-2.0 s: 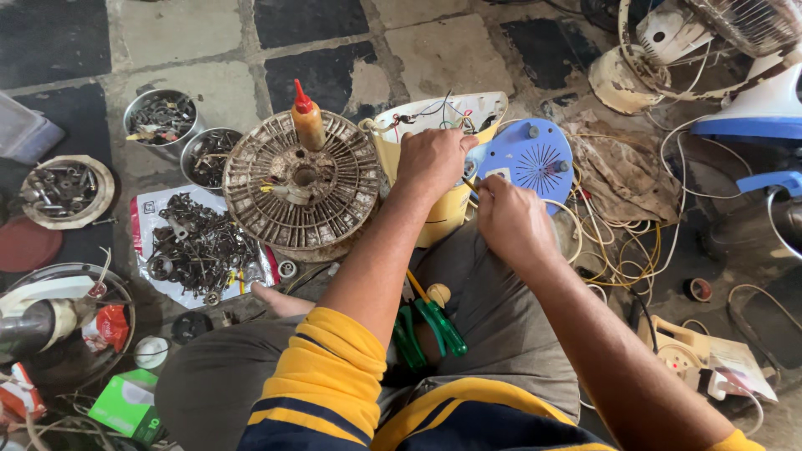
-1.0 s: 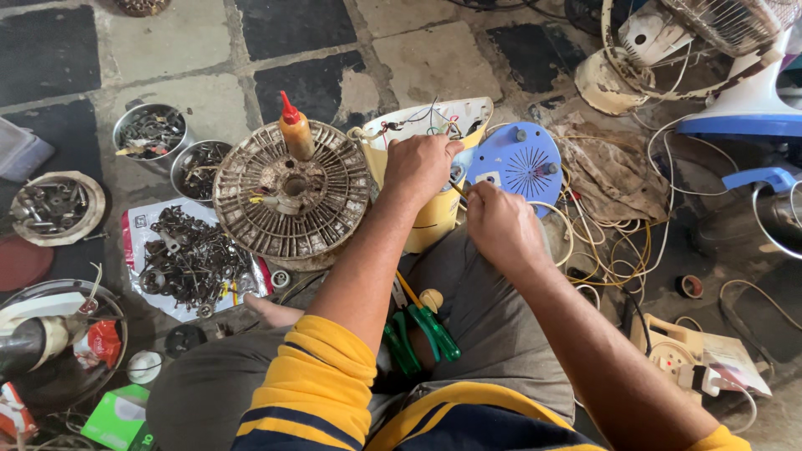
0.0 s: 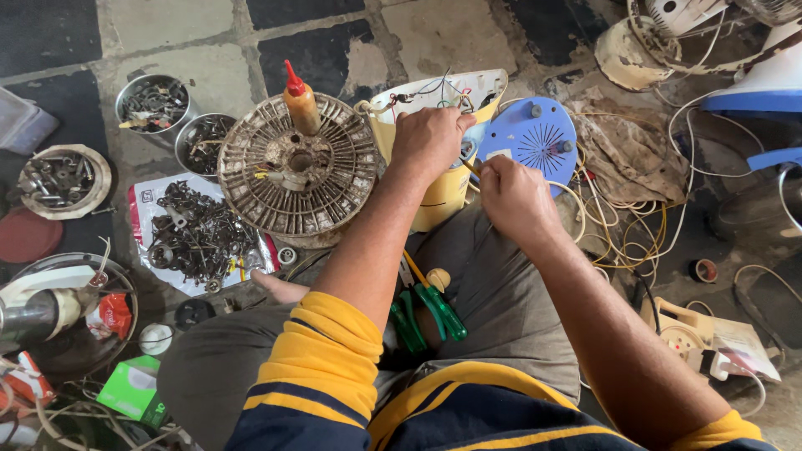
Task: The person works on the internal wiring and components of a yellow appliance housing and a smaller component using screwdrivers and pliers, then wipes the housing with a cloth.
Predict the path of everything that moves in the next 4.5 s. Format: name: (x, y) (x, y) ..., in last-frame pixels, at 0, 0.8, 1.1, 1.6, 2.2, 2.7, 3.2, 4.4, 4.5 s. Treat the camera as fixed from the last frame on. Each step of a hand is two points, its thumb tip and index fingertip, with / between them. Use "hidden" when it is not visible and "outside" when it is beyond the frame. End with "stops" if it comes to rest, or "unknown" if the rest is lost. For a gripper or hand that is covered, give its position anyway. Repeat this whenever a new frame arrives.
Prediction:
small yellow-handled screwdriver: (474, 169) (481, 170) (482, 166) (490, 173) (483, 156) (472, 157) stops
light blue dial faceplate: (469, 148) (475, 146) (478, 141) (473, 140) (473, 135) (466, 132) stops
right hand: (483, 167)/(483, 168) (485, 173)/(485, 164) (489, 164)/(492, 159) (487, 180)/(489, 165) (475, 161)/(482, 139) (465, 159)/(467, 140) stops

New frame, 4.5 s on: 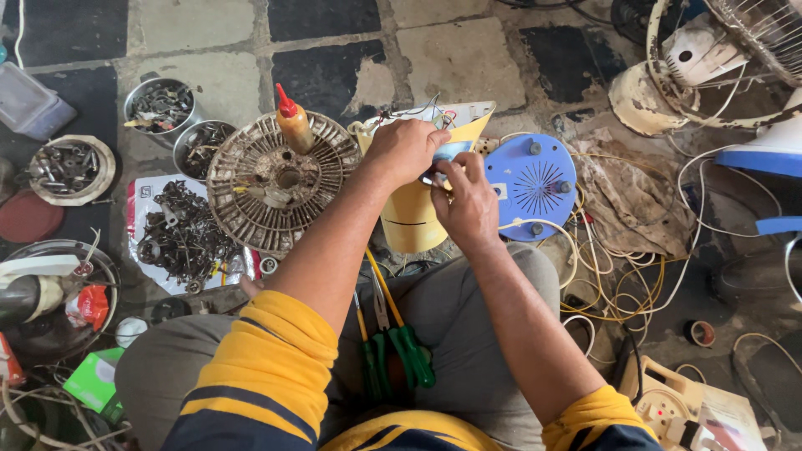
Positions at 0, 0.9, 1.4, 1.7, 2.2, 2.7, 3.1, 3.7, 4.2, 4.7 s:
small yellow-handled screwdriver: (441, 185) (455, 179) (455, 180) stops
right hand: (435, 184)/(440, 164) (448, 178)/(451, 167) stops

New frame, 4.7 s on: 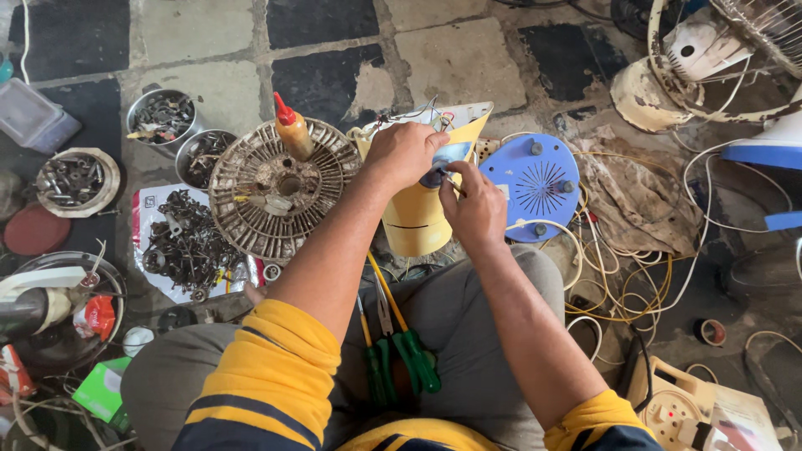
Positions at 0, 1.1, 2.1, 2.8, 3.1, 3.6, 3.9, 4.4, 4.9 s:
small yellow-handled screwdriver: (456, 187) (454, 187) (454, 187) (453, 187) (452, 187) (453, 187) (452, 187) (451, 189) (476, 183)
right hand: (445, 182)/(450, 169) (445, 180)/(449, 168) (445, 181)/(448, 169) (445, 182)/(446, 169) (445, 182)/(449, 170) (445, 182)/(446, 169) (444, 181)/(445, 169) (442, 184)/(449, 171) (475, 178)/(474, 178)

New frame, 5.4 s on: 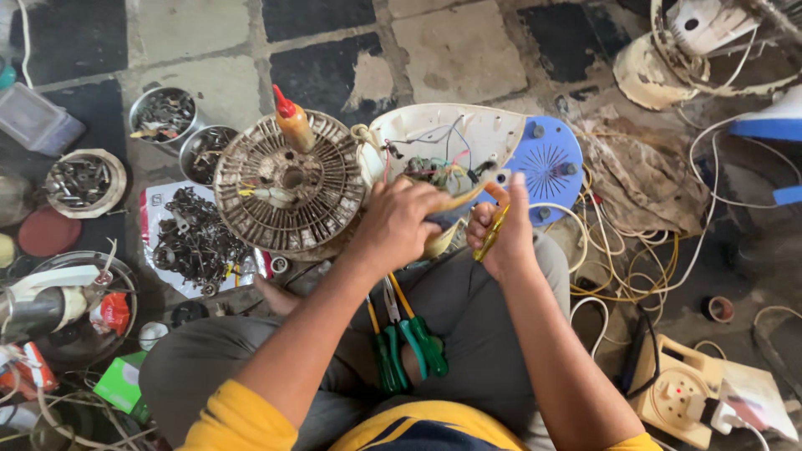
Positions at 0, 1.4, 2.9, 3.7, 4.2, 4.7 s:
yellow appliance housing: (441, 165) (437, 190) (463, 194) (465, 181) stops
small yellow-handled screwdriver: (493, 231) (540, 251) (541, 283) stops
small white switch with wires: (278, 197) (278, 197) (278, 197) (278, 197) (280, 199) (245, 201)
left hand: (439, 230)/(447, 201) (405, 211)/(414, 204) (373, 184)/(362, 169) (274, 213)/(257, 196) (294, 184)/(283, 186) (253, 173)/(248, 189)
right hand: (518, 182)/(485, 188) (547, 205)/(542, 204) (546, 225)/(537, 220) (553, 241)/(539, 230) (552, 242)/(540, 235) (552, 230)/(542, 229)

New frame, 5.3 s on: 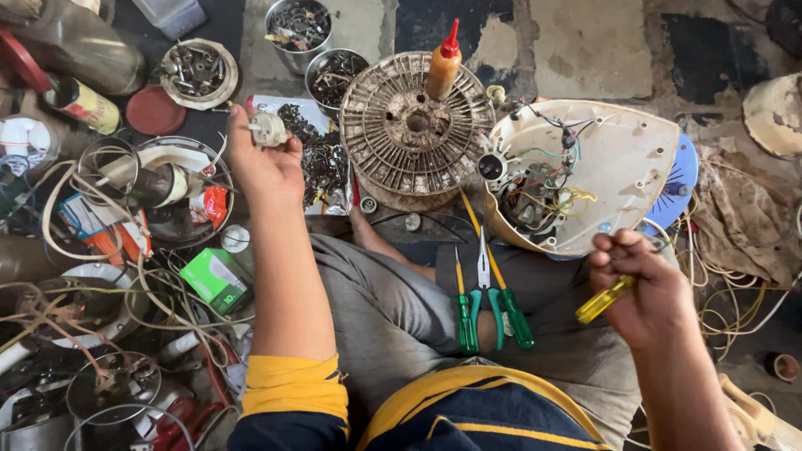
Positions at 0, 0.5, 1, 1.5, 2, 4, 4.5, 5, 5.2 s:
yellow appliance housing: (581, 177) (581, 177) (581, 177) (572, 143) (563, 120) (520, 136) stops
small yellow-handled screwdriver: (608, 296) (536, 321) (609, 307) (614, 221) (607, 177) (605, 187) (605, 200) (605, 213) (604, 213)
small white switch with wires: (266, 129) (258, 111) (325, 111) (508, 126) (515, 83) (205, 259) (215, 255) (218, 233) (224, 230)
left hand: (229, 112)/(250, 112) (217, 106)/(241, 111) (287, 100)/(286, 93) (502, 152)/(490, 135) (503, 113)/(488, 97) (267, 260)/(249, 252) (261, 252)/(239, 256) (248, 242)/(247, 233) (252, 238)/(251, 230)
right hand: (621, 257)/(623, 238) (533, 260)/(513, 276) (632, 261)/(620, 261) (619, 174)/(618, 165) (616, 131)/(619, 131) (614, 163)/(606, 167) unknown

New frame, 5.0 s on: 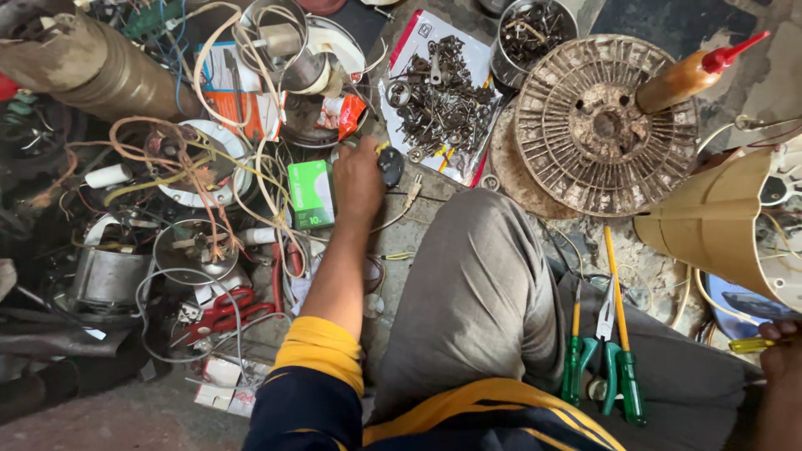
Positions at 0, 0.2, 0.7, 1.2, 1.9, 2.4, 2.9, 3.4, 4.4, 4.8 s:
small yellow-handled screwdriver: (754, 345) (755, 344) (754, 341) (758, 340) (690, 358) (566, 256) (570, 256) hidden hidden hidden
small white switch with wires: (376, 150) (381, 150) (380, 148) (381, 151) (395, 147) (512, 178) (420, 154) (402, 175) (365, 219) (365, 219)
round black plug adapter: (390, 165) (392, 166) (390, 165) (389, 167) (410, 157) (506, 179) (511, 173) (482, 159) (442, 194) (454, 200)
left hand: (369, 158)/(374, 150) (375, 156)/(378, 148) (379, 155)/(377, 145) (378, 159)/(378, 147) (397, 155)/(392, 132) (498, 187)/(518, 154) (435, 160)/(420, 153) (396, 166)/(422, 159) (408, 174)/(441, 167) (415, 178)/(442, 175)
right hand: outside outside outside outside (765, 309)/(747, 315) (537, 186)/(521, 184) (552, 180)/(538, 191) (508, 186)/(512, 169) (446, 238)/(445, 190) (488, 200)/(490, 204)

